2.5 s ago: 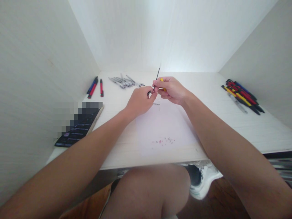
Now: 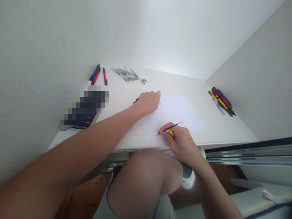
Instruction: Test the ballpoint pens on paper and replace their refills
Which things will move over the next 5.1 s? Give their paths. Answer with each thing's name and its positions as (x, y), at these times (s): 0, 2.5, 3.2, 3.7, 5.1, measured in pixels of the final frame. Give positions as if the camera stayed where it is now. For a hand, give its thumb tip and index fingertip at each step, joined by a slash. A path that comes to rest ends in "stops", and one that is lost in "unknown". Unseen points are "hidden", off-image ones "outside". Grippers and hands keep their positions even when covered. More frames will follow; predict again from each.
yellow pen barrel: (171, 133) hidden (174, 84) (175, 85) (178, 83)
thin black pen refill: (170, 127) hidden (173, 81) (172, 82) (175, 80)
left hand: (157, 101)/(156, 98) (159, 88)/(159, 92) (161, 87)/(163, 92) (161, 87)/(162, 92) (164, 89)/(163, 89)

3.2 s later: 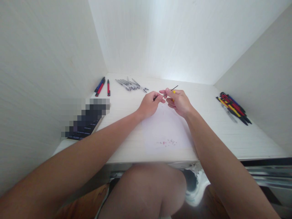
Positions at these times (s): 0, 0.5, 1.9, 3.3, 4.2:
yellow pen barrel: (174, 92) (175, 93) (178, 91) (188, 93) (172, 99)
thin black pen refill: (172, 89) (172, 90) (175, 88) (171, 98) (161, 90)
left hand: (161, 96)/(163, 100) (161, 95)/(162, 100) (164, 97)/(164, 97) (167, 101)/(166, 102) (156, 93)/(158, 95)
right hand: (164, 88)/(162, 95) (161, 93)/(163, 98) (165, 91)/(168, 94) (191, 80)/(190, 91) (165, 103)/(163, 103)

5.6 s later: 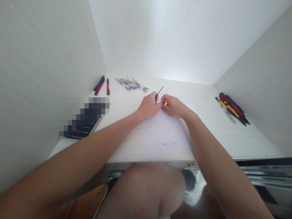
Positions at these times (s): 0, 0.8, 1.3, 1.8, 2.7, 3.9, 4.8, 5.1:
yellow pen barrel: (166, 102) (171, 99) (176, 100) (175, 104) (173, 107) (166, 105) (173, 97) (174, 97)
right hand: (163, 105)/(161, 104) (163, 103)/(166, 101) (164, 103)/(169, 99) (167, 114)/(165, 111) (166, 117)/(164, 116) (165, 111)/(165, 111) (165, 106)/(167, 103) (167, 107)/(167, 104)

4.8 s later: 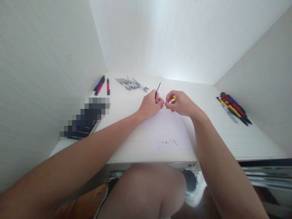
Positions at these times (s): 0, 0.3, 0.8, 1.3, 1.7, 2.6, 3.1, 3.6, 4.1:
yellow pen barrel: (174, 97) (175, 97) (176, 96) (181, 94) (182, 94) (187, 95) (179, 96) (176, 94) (174, 96)
small white pen plunger: (158, 100) (158, 100) (158, 101) (159, 100) (163, 100) (172, 100) (170, 100) (166, 97) hidden
left hand: (162, 102)/(158, 99) (161, 104)/(158, 99) (161, 105)/(157, 99) (164, 104)/(156, 98) (164, 100)/(156, 97) (169, 102)/(161, 98) (168, 101)/(160, 98) (167, 97)/(156, 96) (174, 95)/(157, 97)
right hand: (166, 106)/(168, 103) (168, 107)/(168, 104) (167, 105)/(168, 103) (166, 101)/(168, 99) (173, 84)/(171, 93) (185, 88)/(189, 95) (183, 81)/(182, 93) (171, 85)/(176, 93) (171, 84)/(175, 97)

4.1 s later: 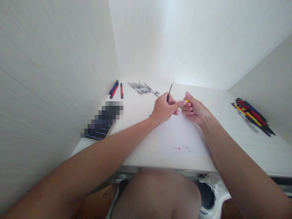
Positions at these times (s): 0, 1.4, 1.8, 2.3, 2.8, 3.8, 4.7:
yellow pen barrel: (187, 102) (191, 95) (196, 94) (189, 98) (189, 97) (182, 101) (179, 101)
thin black pen refill: (171, 89) hidden (183, 100) (182, 97) (181, 98) hidden hidden
black pen grip section: (168, 97) hidden (172, 103) stops
right hand: (184, 90)/(188, 103) (194, 85)/(189, 96) (198, 87)/(196, 94) (188, 94)/(189, 96) (187, 95)/(190, 96) (177, 101)/(182, 101) (177, 100)/(177, 100)

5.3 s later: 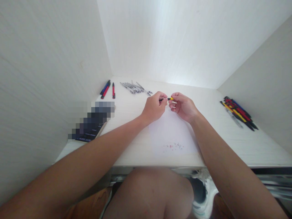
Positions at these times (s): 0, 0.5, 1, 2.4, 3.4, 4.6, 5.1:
left hand: (165, 99)/(167, 99) (168, 97)/(165, 100) (162, 95)/(162, 96) (163, 98)/(165, 96) (164, 96)/(163, 99) (163, 95)/(163, 105) (164, 95)/(163, 105)

